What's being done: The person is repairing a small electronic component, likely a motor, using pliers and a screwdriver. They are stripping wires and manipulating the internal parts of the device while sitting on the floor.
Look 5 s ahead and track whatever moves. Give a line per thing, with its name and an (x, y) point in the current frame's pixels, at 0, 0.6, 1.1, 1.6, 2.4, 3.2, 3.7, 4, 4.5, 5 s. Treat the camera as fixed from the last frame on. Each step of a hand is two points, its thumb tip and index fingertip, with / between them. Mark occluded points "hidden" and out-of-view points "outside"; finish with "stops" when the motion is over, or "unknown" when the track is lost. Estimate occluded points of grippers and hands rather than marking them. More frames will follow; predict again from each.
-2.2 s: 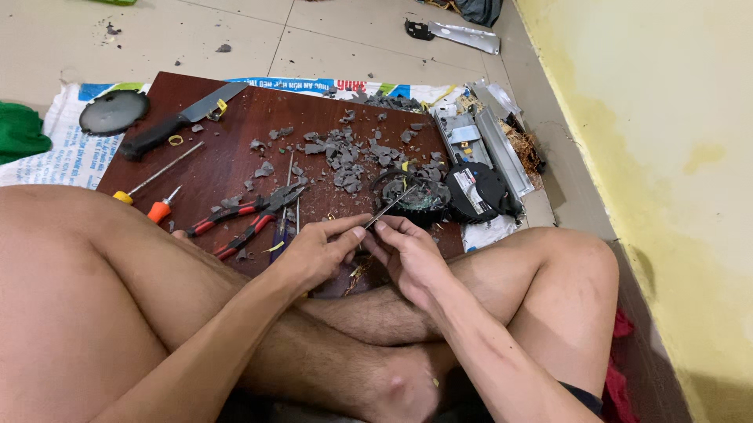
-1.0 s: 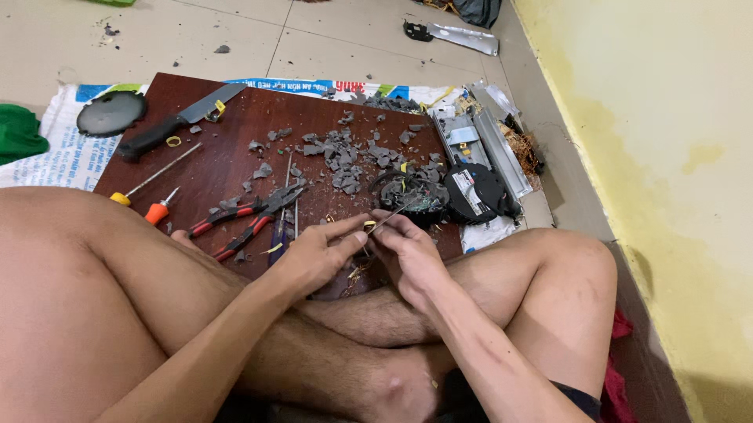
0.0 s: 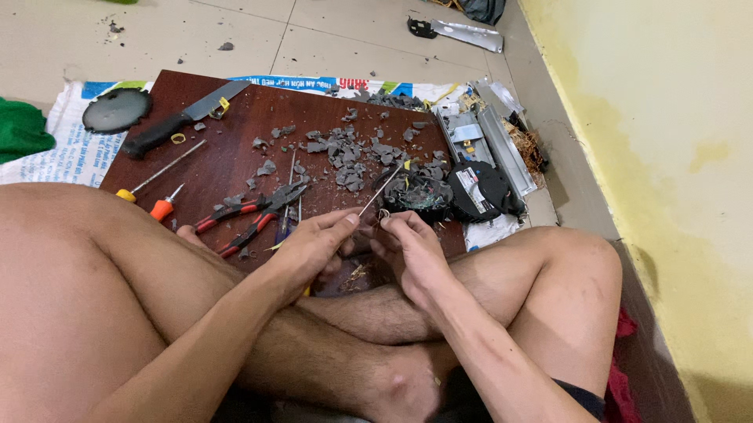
small knife with orange handle: (361, 214) (372, 224) (370, 222) (363, 220) (358, 218) (349, 211) (348, 209) (338, 206) (336, 203) (327, 204)
small copper wire coil with yellow tape: (382, 215) (374, 220) (371, 229) (369, 228) (357, 227) (366, 230) (360, 232) (368, 235) stops
left hand: (357, 218)/(366, 210) (366, 234)/(370, 218) (366, 231)/(367, 214) (356, 226)/(362, 217) (350, 224)/(355, 219) (342, 216)/(350, 210) (343, 214)/(348, 206) (333, 213)/(338, 206) (331, 209)/(337, 200) (321, 208)/(324, 204)
right hand: (380, 221)/(385, 220) (374, 225)/(378, 220) (367, 225)/(371, 216) (371, 230)/(368, 223) (361, 220)/(357, 234) (366, 230)/(360, 224) (357, 230)/(355, 232) (365, 230)/(361, 222) (362, 230)/(366, 223) (370, 227)/(378, 218)

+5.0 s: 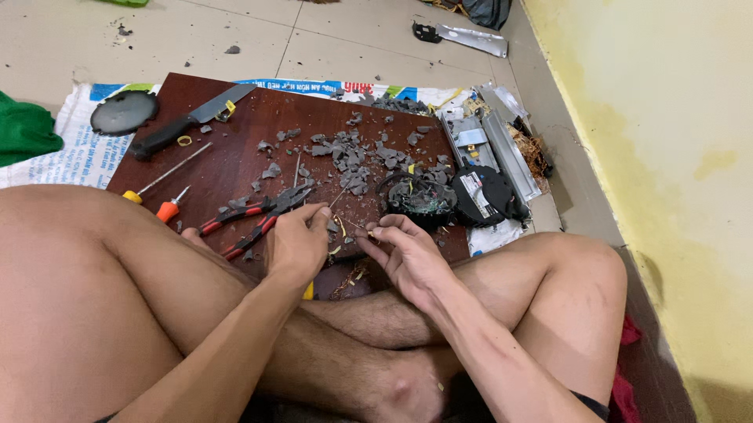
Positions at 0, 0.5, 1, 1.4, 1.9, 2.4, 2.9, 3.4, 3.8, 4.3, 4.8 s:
small knife with orange handle: (331, 207) (328, 203) (369, 225) (381, 238) (367, 224) (359, 215) (350, 209) (336, 202) (334, 199) (314, 191) (289, 188)
small copper wire coil with yellow tape: (372, 234) (374, 231) (376, 228) (378, 226) (375, 229) (375, 228) (385, 231) (387, 233) (369, 240) (378, 240) (375, 234)
long yellow tape strip: hidden hidden hidden hidden hidden (367, 220) (366, 218) (359, 215) (351, 219) (344, 215) (365, 215)
left hand: (325, 211)/(328, 207) (326, 208)/(329, 202) (364, 231)/(366, 221) (374, 248)/(378, 222) (361, 227)/(370, 218) (354, 221)/(360, 214) (344, 218)/(352, 209) (331, 212)/(339, 203) (329, 206)/(337, 197) (309, 201)/(316, 192) (285, 194)/(292, 188)
right hand: (373, 231)/(381, 222) (379, 227)/(383, 219) (380, 223)/(378, 216) (385, 221)/(383, 218) (382, 224)/(379, 222) (372, 227)/(373, 226) (392, 228)/(384, 220) (388, 228)/(391, 219) (364, 233)/(371, 237) (378, 238)/(379, 227) (382, 238)/(379, 227)

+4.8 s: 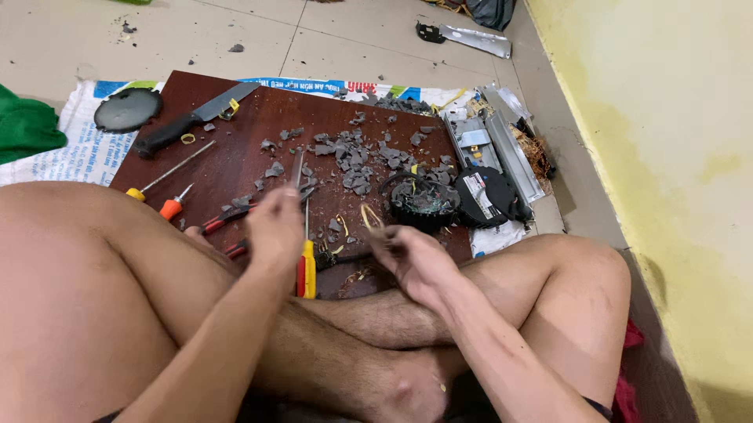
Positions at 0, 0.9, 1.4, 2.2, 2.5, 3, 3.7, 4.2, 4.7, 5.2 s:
small knife with orange handle: (293, 188) (352, 220) (366, 211) (379, 231) (378, 235) (372, 230) (235, 168) (334, 219) (337, 219) (307, 205)
small copper wire coil with yellow tape: (379, 235) (393, 228) (387, 231) (381, 236) (381, 238) (377, 238) (399, 235) (380, 234) (364, 242) (374, 236)
long yellow tape strip: (368, 215) (393, 199) (371, 195) (366, 207) (366, 211) (364, 216) (261, 166) stops
left hand: (289, 193)/(296, 187) (351, 226)/(358, 229) (357, 218)/(368, 207) (370, 232)/(380, 221) (371, 240)/(379, 223) (365, 236)/(374, 226) (245, 178)/(240, 178) (362, 231)/(358, 229) (355, 238)/(353, 238) (327, 214)/(328, 217)
right hand: (385, 238)/(382, 228) (394, 225)/(389, 226) (382, 229)/(382, 228) (375, 236)/(373, 231) (375, 239)/(371, 232) (373, 240)/(369, 235) (393, 230)/(388, 227) (379, 239)/(375, 222) (358, 252)/(366, 235) (370, 245)/(377, 227)

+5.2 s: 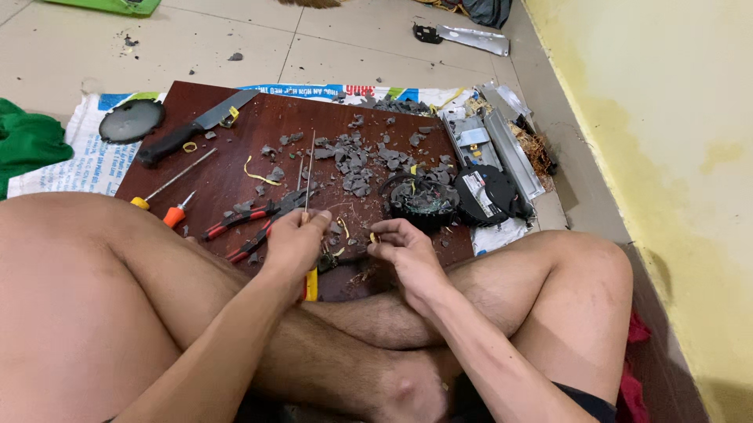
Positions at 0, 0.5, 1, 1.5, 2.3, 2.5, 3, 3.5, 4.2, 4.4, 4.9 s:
small knife with orange handle: (306, 209) (278, 212) (269, 216) (258, 218) (332, 222) (340, 221) (328, 222) (336, 228) (337, 234) stops
small copper wire coil with yellow tape: (373, 237) (385, 223) (389, 227) (387, 232) (367, 268) (365, 250) (354, 236) (359, 244) stops
left hand: (326, 217)/(327, 220) (308, 210)/(305, 216) (294, 212)/(301, 223) (292, 218)/(268, 214) (351, 229)/(348, 231) (365, 230)/(363, 233) (350, 230)/(347, 238) (356, 235)/(347, 249) (361, 233)/(359, 240) (355, 233)/(347, 241) (361, 233)/(363, 240)
right hand: (369, 246)/(376, 228) (390, 222)/(382, 210) (385, 227)/(395, 221) (396, 220)/(395, 225) (376, 225)/(367, 226) (364, 237)/(361, 227) (383, 215)/(380, 211) (368, 237)/(364, 239) (370, 234)/(368, 236) (349, 246)/(364, 236) (381, 229)/(374, 232)

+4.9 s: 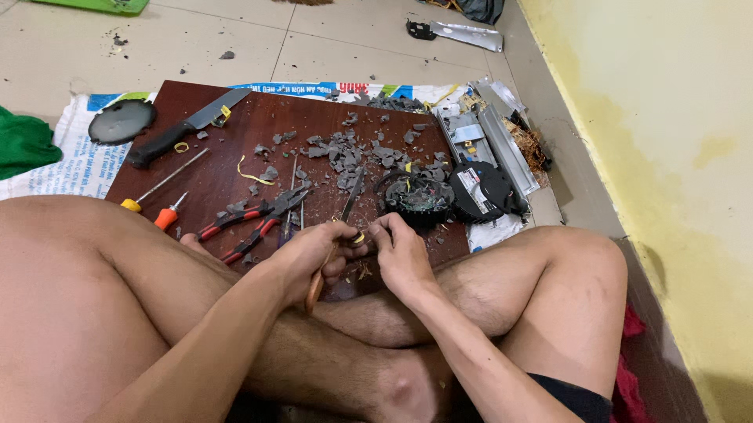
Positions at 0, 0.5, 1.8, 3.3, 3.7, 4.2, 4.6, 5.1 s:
small knife with orange handle: (335, 233) (324, 234) (377, 232) (375, 228) (361, 219) (362, 219) (343, 216) (339, 222)
small copper wire coil with yellow tape: (359, 240) (344, 234) (376, 228) (379, 235) (369, 230) (369, 234) (370, 231) (360, 241)
left hand: (356, 231)/(358, 239) (344, 230)/(345, 239) (367, 239)/(376, 218) (369, 236)/(378, 222) (364, 221)/(372, 210) (361, 222)/(368, 213) (361, 218)/(358, 209) (351, 235)/(352, 233)
right hand: (376, 227)/(370, 230) (368, 228)/(379, 212) (376, 224)/(373, 226) (380, 231)/(377, 230) (374, 227)/(369, 225) (363, 228)/(363, 226) (365, 231)/(367, 225) (350, 239)/(354, 234)

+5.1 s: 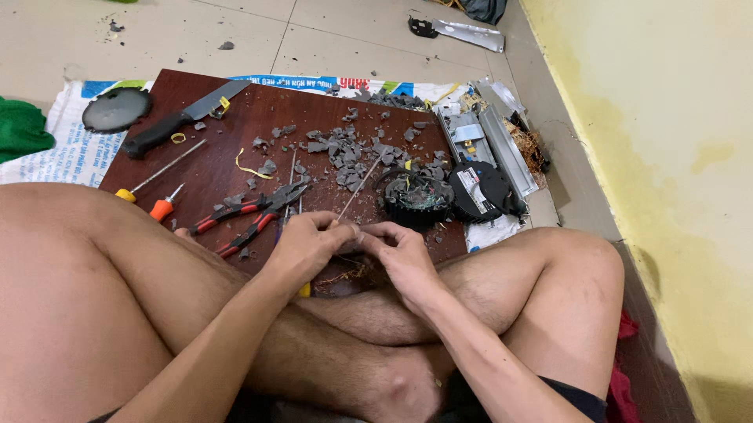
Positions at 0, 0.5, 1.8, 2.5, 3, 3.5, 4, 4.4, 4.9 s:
small knife with orange handle: (338, 217) (324, 215) (324, 215) (317, 210) (302, 206) (297, 205) (281, 203) (264, 202) (266, 202)
small copper wire coil with yellow tape: (359, 237) (356, 239) (351, 236) (369, 237) (360, 244) (374, 229) (370, 237) (369, 235) (380, 221)
left hand: (350, 231)/(351, 229) (340, 227)/(341, 236) (343, 224)/(343, 234) (337, 217)/(338, 226) (326, 206)/(331, 216) (315, 203)/(326, 215) (300, 202)/(311, 211) (283, 199)/(292, 212) (287, 203)/(296, 213)
right hand: (348, 235)/(352, 230) (352, 244)/(348, 230) (348, 239)/(352, 240) (366, 244)/(367, 238) (349, 255)/(355, 252) (372, 226)/(372, 226) (367, 239)/(370, 237) (363, 236)/(366, 237) (379, 222)/(379, 218)

